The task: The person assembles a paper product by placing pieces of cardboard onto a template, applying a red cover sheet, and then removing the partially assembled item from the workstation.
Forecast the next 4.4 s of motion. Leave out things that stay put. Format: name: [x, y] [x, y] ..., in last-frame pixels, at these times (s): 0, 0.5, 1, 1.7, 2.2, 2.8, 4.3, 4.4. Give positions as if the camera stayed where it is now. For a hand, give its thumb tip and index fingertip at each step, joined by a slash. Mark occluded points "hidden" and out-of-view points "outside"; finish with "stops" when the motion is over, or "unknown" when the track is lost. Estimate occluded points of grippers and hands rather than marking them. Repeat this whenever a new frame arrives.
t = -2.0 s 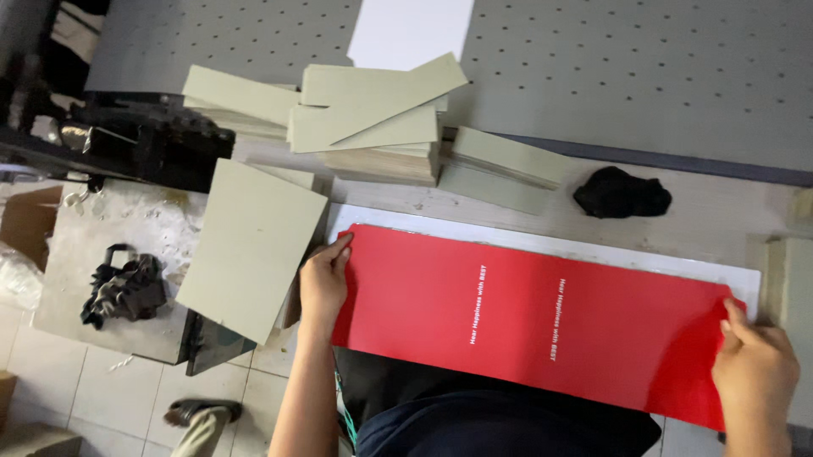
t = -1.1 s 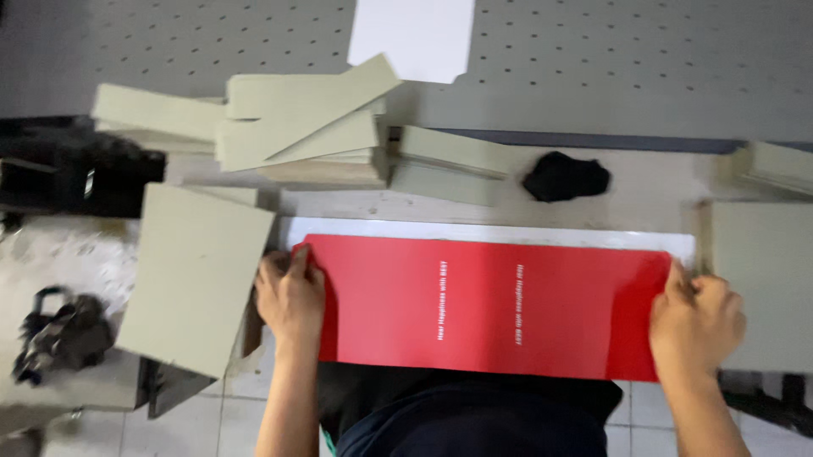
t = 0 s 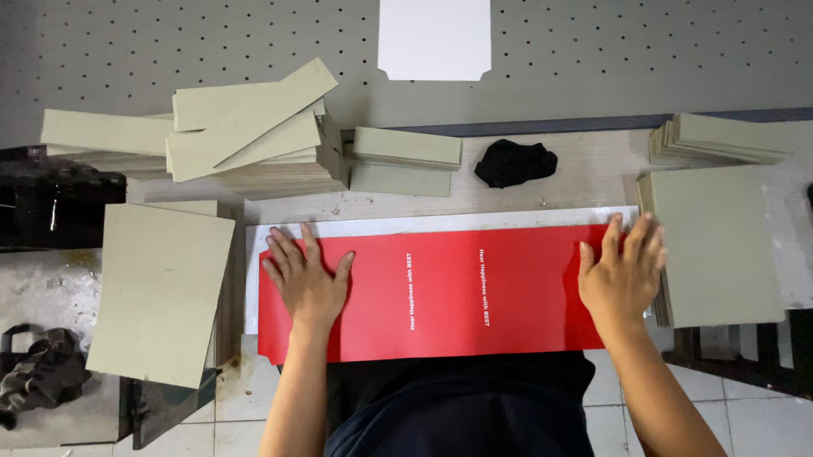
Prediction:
red cover sheet: [447, 292] [449, 288] [446, 291] [449, 290] [445, 286] [450, 286] hidden outside
left hand: [354, 256]/[303, 225] [437, 256]/[431, 217] [354, 302]/[331, 267] [439, 283]/[433, 244] [331, 299]/[299, 266] [333, 303]/[300, 270] unknown
right hand: [587, 245]/[618, 217] [423, 280]/[442, 227] [523, 293]/[554, 252] [447, 297]/[465, 259] [572, 278]/[610, 255] [560, 269]/[595, 237] unknown

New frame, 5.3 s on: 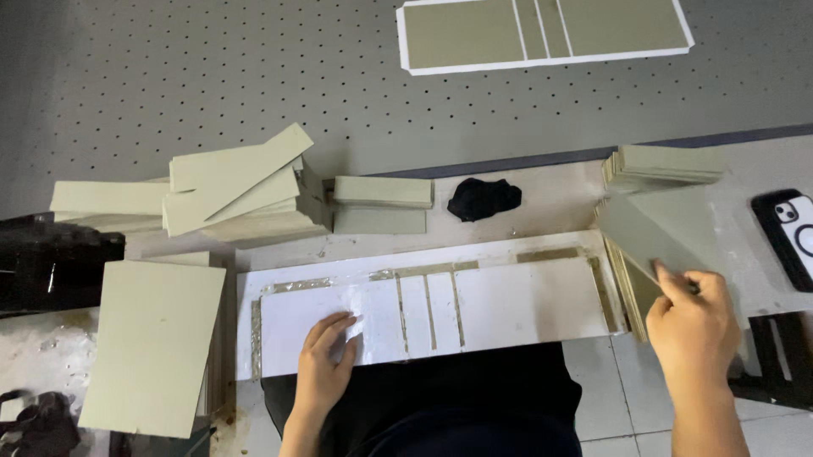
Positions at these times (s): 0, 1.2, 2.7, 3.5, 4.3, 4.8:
large grey cardboard panel: [654, 241] [531, 317] stops
large grey cardboard panel: hidden [673, 267] [573, 254] [336, 336] [329, 340] [329, 340]
narrow grey cardboard strip: [382, 190] [382, 190] [382, 190] [382, 190] [382, 190] [388, 169]
left hand: [355, 339]/[358, 319] [373, 333]/[367, 301] [286, 410]/[268, 377] [346, 396]/[329, 347] [340, 396]/[312, 339] [306, 396]/[298, 368]
right hand: [671, 305]/[653, 270] [538, 351]/[520, 347] [590, 339]/[593, 311] [350, 388]/[334, 380] [393, 256]/[384, 244] [432, 197]/[430, 188]

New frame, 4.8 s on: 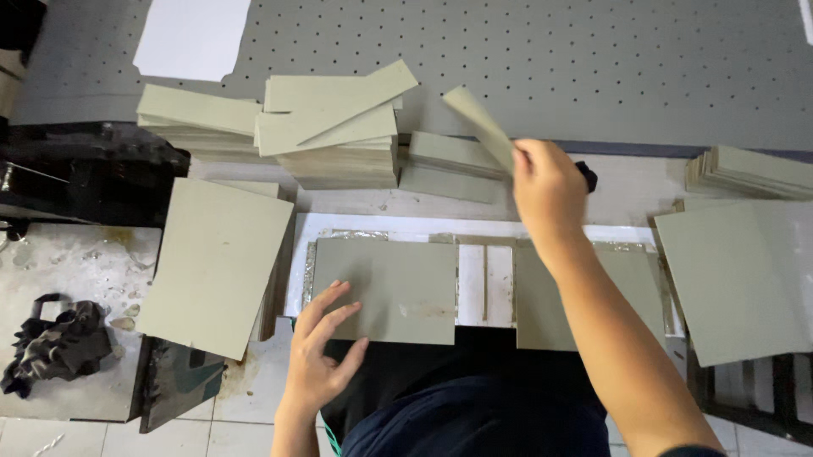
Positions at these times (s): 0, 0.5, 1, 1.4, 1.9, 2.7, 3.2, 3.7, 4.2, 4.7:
red cover sheet: [192, 38] [192, 38] [192, 38] [192, 38] [192, 38] [192, 38] [192, 38] [192, 38] [192, 38] outside
large grey cardboard panel: [742, 279] [742, 279] [742, 279] [742, 279] [742, 279] [742, 279] [742, 279] [756, 279] [808, 254] [808, 254]
narrow grey cardboard strip: [481, 124] [500, 297] stops
narrow grey cardboard strip: [451, 150] [451, 150] [451, 150] [460, 152] [511, 162] [471, 291] [471, 304] stops
left hand: [366, 338]/[362, 309] [476, 314]/[489, 300] [491, 298]/[502, 276] [494, 297]/[501, 272] [431, 324]/[436, 299] [471, 298]/[475, 272] [472, 303]/[475, 272] [477, 302]/[476, 267] [414, 264]/[404, 275] [412, 265]/[405, 267]
right hand: [518, 162]/[519, 152] [509, 321]/[504, 308] [513, 322]/[507, 317] [483, 179]/[477, 162] [536, 202]/[546, 177] [478, 317]/[470, 315] [582, 295]/[585, 285] [693, 282]/[724, 271] [553, 154]/[552, 133] [444, 91]/[459, 61]

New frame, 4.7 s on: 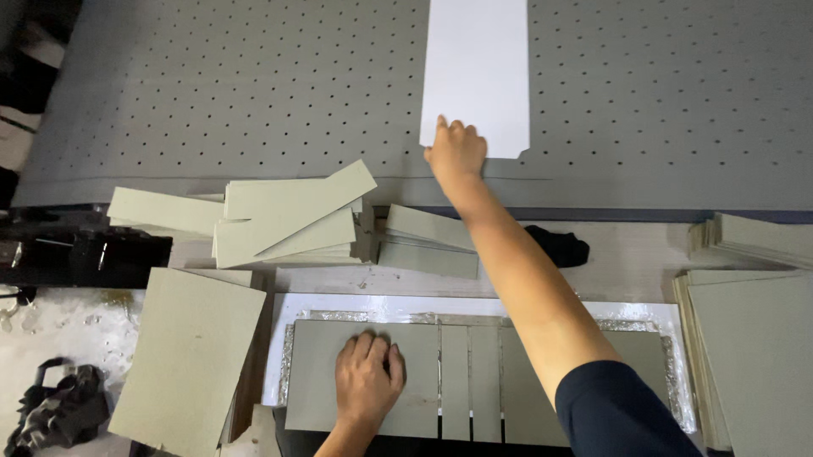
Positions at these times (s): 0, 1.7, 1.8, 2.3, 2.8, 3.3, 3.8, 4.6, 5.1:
red cover sheet: [478, 74] [629, 426] outside [481, 397] [548, 419] [484, 389] [455, 408] [406, 402] [416, 395]
left hand: [392, 347]/[386, 348] [313, 348]/[283, 335] [261, 378]/[248, 377] [249, 368]/[262, 336] unknown

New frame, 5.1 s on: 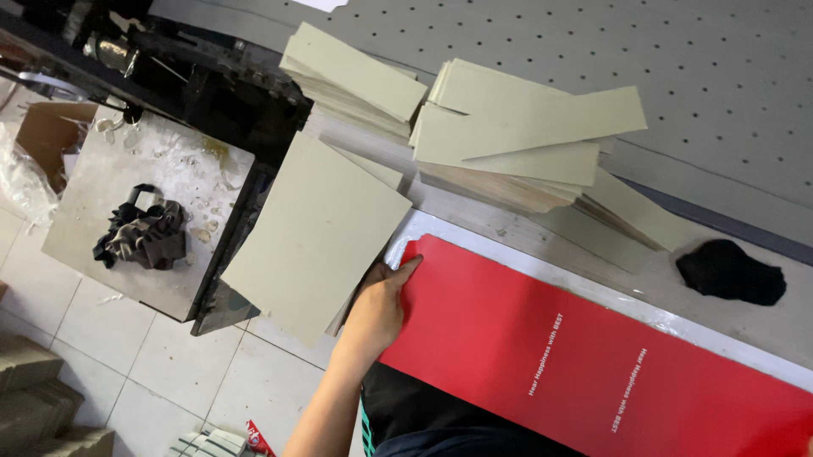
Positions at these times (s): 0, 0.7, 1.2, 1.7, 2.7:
left hand: [392, 297]/[420, 261] [402, 292]/[418, 257] [565, 324]/[577, 282] [492, 287]/[455, 229] [569, 380]/[585, 335]

